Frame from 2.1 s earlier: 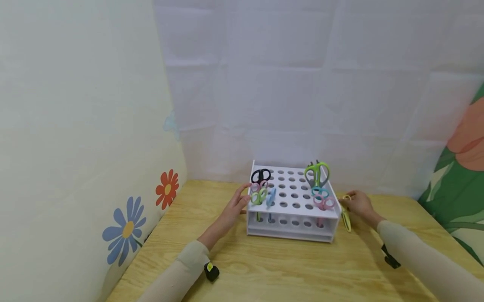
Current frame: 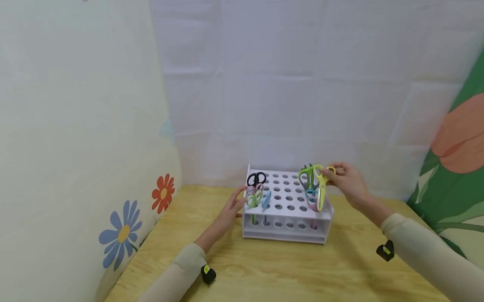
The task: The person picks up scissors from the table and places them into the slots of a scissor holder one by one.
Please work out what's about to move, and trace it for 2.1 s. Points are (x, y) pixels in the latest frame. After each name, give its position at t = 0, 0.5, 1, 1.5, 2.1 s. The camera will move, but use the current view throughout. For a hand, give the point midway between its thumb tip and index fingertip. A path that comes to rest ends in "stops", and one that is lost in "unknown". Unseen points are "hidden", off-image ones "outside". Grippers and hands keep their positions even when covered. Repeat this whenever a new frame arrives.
yellow scissors: (323, 183) (302, 180) (295, 181) (291, 188) (289, 193)
right hand: (316, 169) (303, 169) (293, 172) (286, 181) (279, 189)

